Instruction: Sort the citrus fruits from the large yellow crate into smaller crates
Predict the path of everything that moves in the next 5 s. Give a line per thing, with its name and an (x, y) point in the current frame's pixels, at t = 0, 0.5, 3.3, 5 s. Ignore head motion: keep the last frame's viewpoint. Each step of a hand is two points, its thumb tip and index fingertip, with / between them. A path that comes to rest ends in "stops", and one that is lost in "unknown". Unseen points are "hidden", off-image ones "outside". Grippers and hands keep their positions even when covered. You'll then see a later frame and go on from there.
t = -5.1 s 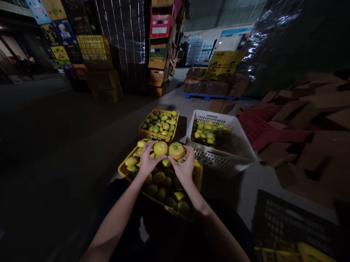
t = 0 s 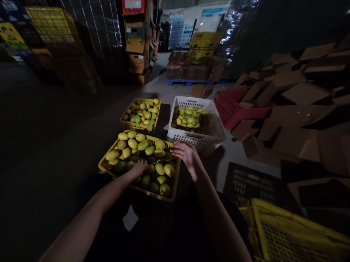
deep yellow lemon: hidden (146, 157) (132, 143) (148, 140)
left hand: (141, 174)/(146, 163) (147, 164)/(147, 154) (126, 135)/(132, 130) unknown
right hand: (177, 143)/(175, 143) (174, 136)/(172, 137) (160, 134)/(154, 136) (140, 145)/(151, 132)

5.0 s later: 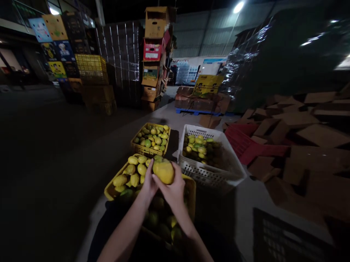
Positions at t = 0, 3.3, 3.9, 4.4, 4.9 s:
deep yellow lemon: (164, 171) (169, 171) stops
right hand: (155, 175)/(167, 162) (171, 169)/(171, 165) (178, 164)/(174, 159) stops

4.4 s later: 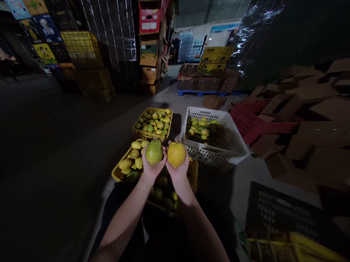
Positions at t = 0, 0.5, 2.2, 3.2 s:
left hand: (149, 144)/(155, 140) (150, 144)/(152, 138) (142, 145)/(148, 143) (146, 145)/(150, 137)

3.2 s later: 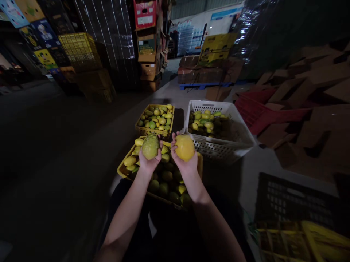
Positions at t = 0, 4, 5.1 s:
left hand: (148, 141)/(152, 133) (160, 139)/(162, 144) (145, 166)/(141, 167)
right hand: (187, 140)/(181, 134) (168, 195)/(168, 190) unknown

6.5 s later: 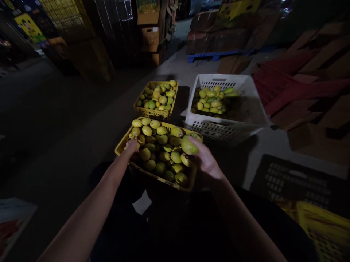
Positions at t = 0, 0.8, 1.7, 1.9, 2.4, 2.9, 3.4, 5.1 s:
large green lemon: (190, 144) (182, 133) (172, 125) (174, 127) (172, 134) (173, 125) (173, 122) (160, 126)
large bright yellow lemon: hidden (152, 118) (150, 122) (151, 125) (153, 133) (153, 124) (151, 124) (141, 120)
left hand: (140, 148)/(137, 141) (153, 125)/(146, 114) (156, 129)/(146, 110) (154, 125)/(152, 119) (149, 120)/(160, 138) (163, 132)/(152, 115) (159, 135)/(148, 115) (145, 119)/(142, 119)
right hand: (185, 136)/(185, 139) (182, 126)/(177, 125) (160, 131)/(172, 112) (169, 121)/(174, 116) (174, 120)/(169, 126) (165, 128)/(178, 119) (165, 130)/(178, 111) (169, 125)/(169, 121)

